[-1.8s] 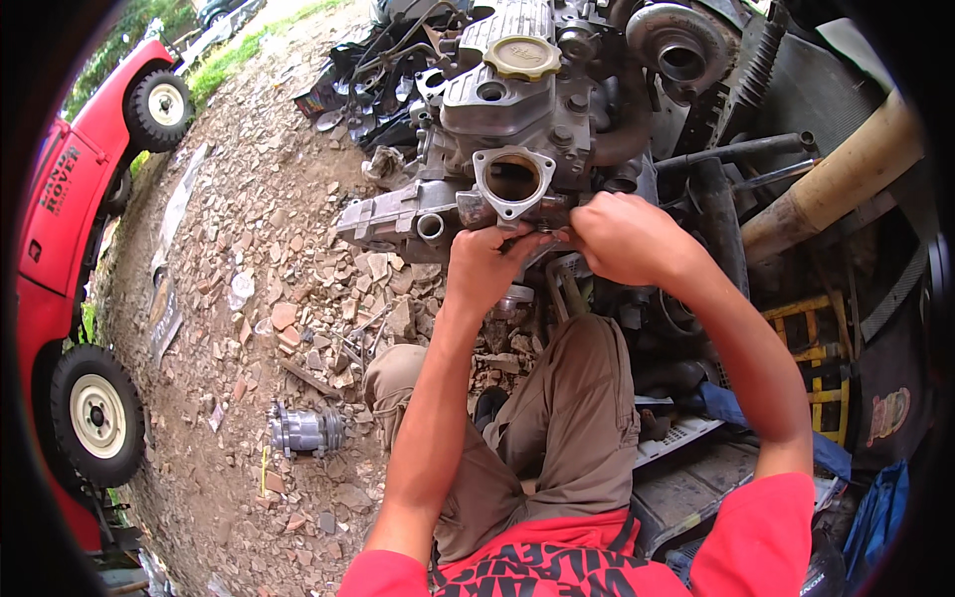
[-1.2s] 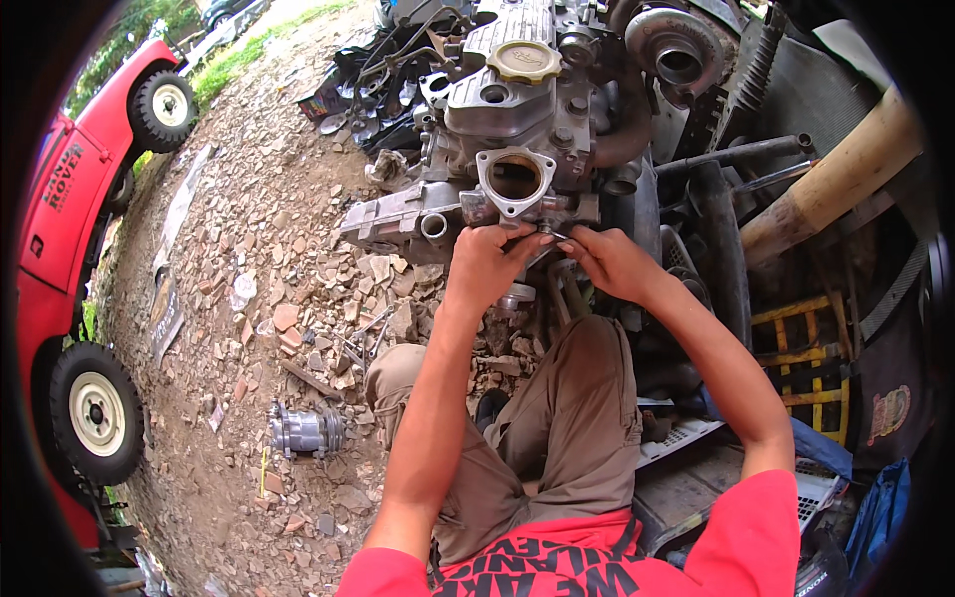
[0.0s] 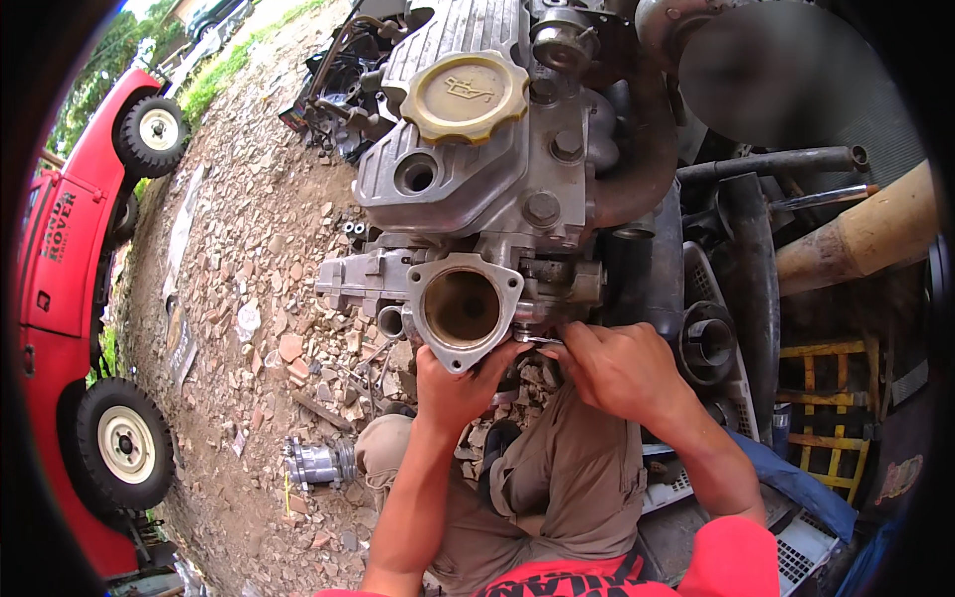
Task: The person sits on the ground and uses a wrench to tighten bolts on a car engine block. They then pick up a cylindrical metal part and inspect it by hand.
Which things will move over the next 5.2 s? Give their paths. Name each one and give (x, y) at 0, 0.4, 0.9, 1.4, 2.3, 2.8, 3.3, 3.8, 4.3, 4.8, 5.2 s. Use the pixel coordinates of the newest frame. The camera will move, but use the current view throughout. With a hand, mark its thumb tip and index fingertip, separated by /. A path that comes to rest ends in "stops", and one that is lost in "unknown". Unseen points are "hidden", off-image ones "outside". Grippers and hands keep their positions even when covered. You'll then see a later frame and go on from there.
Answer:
silver metal wrench: (555, 342) (549, 351) (561, 363) (547, 345) (546, 319) (564, 309) (549, 303) (558, 320) (546, 311) (550, 328) (556, 311)
left hand: (516, 345)/(505, 334) (518, 386)/(506, 345) (510, 416)/(499, 359) (520, 391)/(516, 357) (530, 316)/(523, 315) (524, 314)/(527, 306) (513, 303)/(505, 291) (522, 318)/(512, 304) (523, 319)/(516, 316) (528, 328)/(523, 321) (524, 311)/(520, 301)
right hand: (554, 356)/(579, 346) (542, 361)/(561, 350) (598, 356)/(638, 287) (569, 331)/(605, 260) (554, 328)/(557, 314) (602, 335)/(597, 321) (562, 321)/(594, 310) (578, 320)/(590, 296) (563, 307)/(603, 260) (561, 338)/(560, 320) (584, 340)/(590, 323)

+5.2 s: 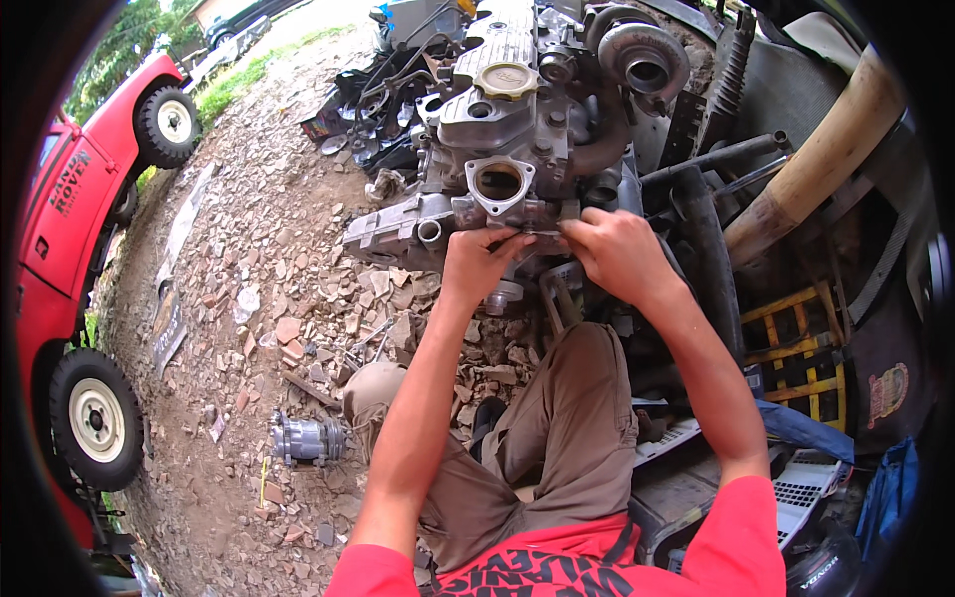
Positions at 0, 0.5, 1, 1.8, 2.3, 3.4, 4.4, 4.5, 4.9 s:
silver metal wrench: (551, 233) (547, 237) (554, 248) (545, 252) (549, 231) (549, 250) (555, 234) (555, 225) (558, 232)
right hand: (572, 246)/(576, 236) (542, 203)/(568, 172) (580, 222)/(575, 200) (552, 262)/(554, 239) (584, 244)/(573, 230) (570, 234)/(583, 208) (589, 245)/(584, 236) (591, 236)/(588, 233) (553, 191)/(580, 183)

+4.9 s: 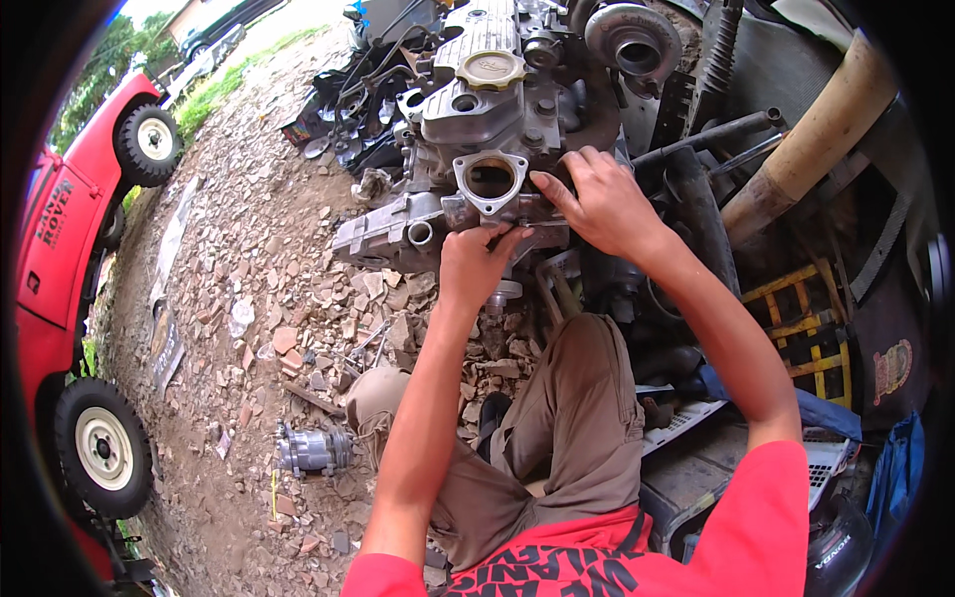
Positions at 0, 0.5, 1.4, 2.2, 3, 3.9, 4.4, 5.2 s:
silver metal wrench: (549, 224) (546, 237) (535, 239) (534, 216) (542, 238) (550, 246) (560, 214) (537, 227)
right hand: (541, 182)/(569, 171) (580, 200)/(584, 188) (538, 250)/(548, 231) (549, 220)/(568, 211) (566, 193)/(593, 157) (561, 261)/(568, 256) (590, 215)/(602, 203) (535, 168)/(576, 120)

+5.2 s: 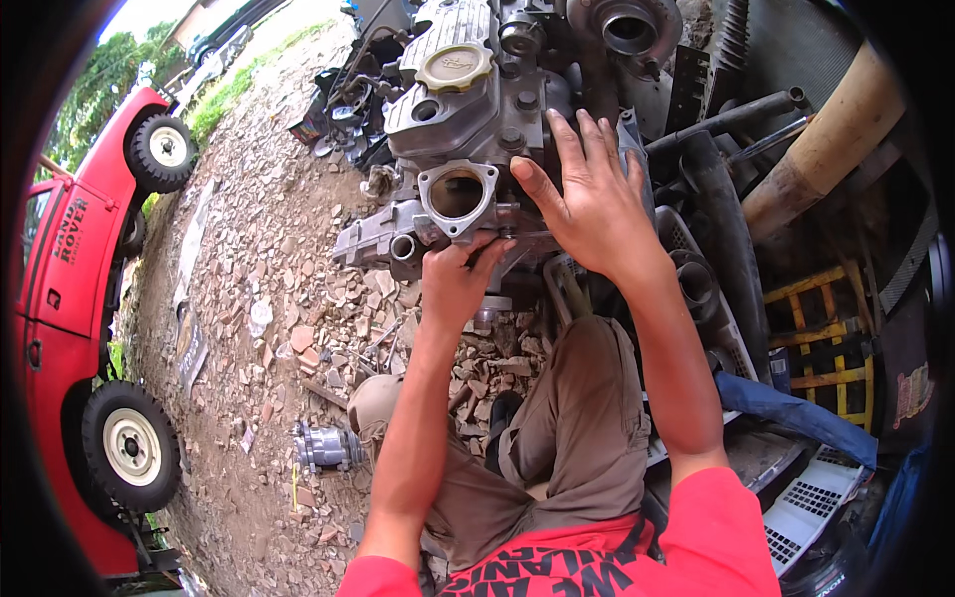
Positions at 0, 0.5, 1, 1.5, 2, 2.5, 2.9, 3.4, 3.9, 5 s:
silver metal wrench: (533, 234) (536, 256) (524, 248) (541, 236) (533, 245) (546, 239) (547, 225) (539, 226) (543, 225) (533, 238)
left hand: (501, 247)/(501, 242) (494, 260)/(489, 258) (496, 243)/(486, 241) (513, 220)/(506, 228) (511, 227)/(504, 233) (502, 226)/(509, 240) (509, 242)/(503, 242) (506, 245)/(496, 236) stops
right hand: (512, 178)/(566, 115) (596, 222)/(614, 202) (565, 232)/(574, 234) (573, 237)/(557, 254) (564, 249)/(550, 267) (593, 235)/(583, 265) (568, 220)/(585, 215) (562, 230)/(584, 215) (566, 225)/(583, 216) (533, 247)/(558, 254)

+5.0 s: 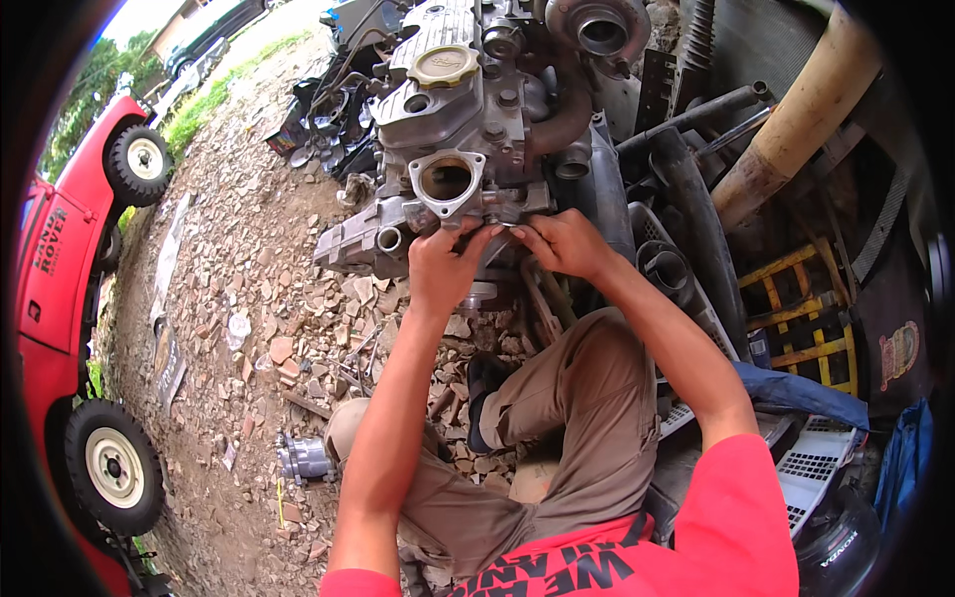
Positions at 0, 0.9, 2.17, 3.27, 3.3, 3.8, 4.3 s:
silver metal wrench: (515, 225) (501, 217) (480, 224) (490, 223) (490, 223) (504, 224) (506, 236)

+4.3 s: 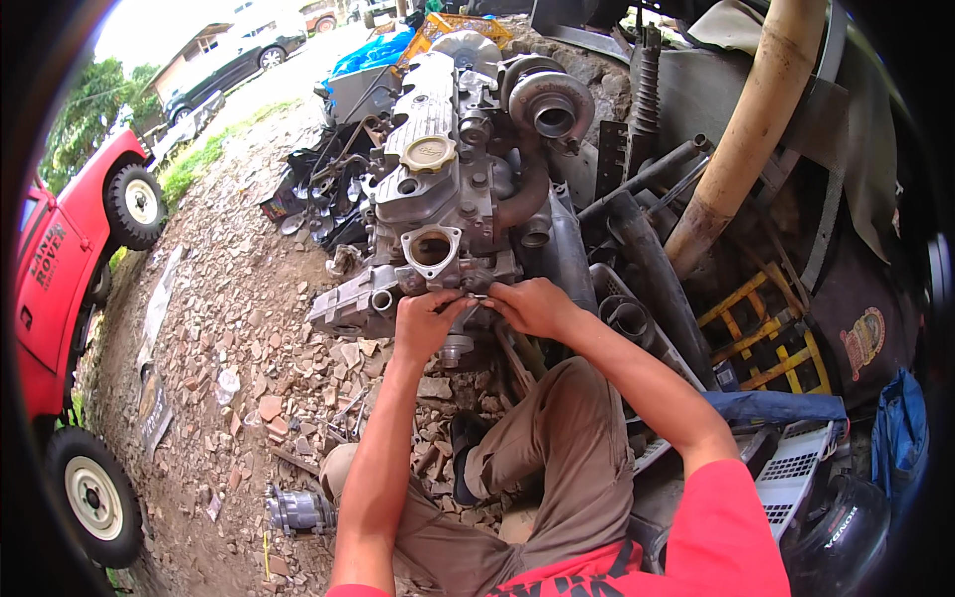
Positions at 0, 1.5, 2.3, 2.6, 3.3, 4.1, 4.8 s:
silver metal wrench: (482, 298) hidden (485, 289) (484, 284) (482, 279) (494, 283) (489, 289)
right hand: (491, 304)/(499, 298) (479, 289)/(487, 285) (491, 299)/(502, 294) (509, 298)/(513, 288) (502, 286)/(512, 286) (499, 294)/(523, 288) (490, 296)/(508, 289)

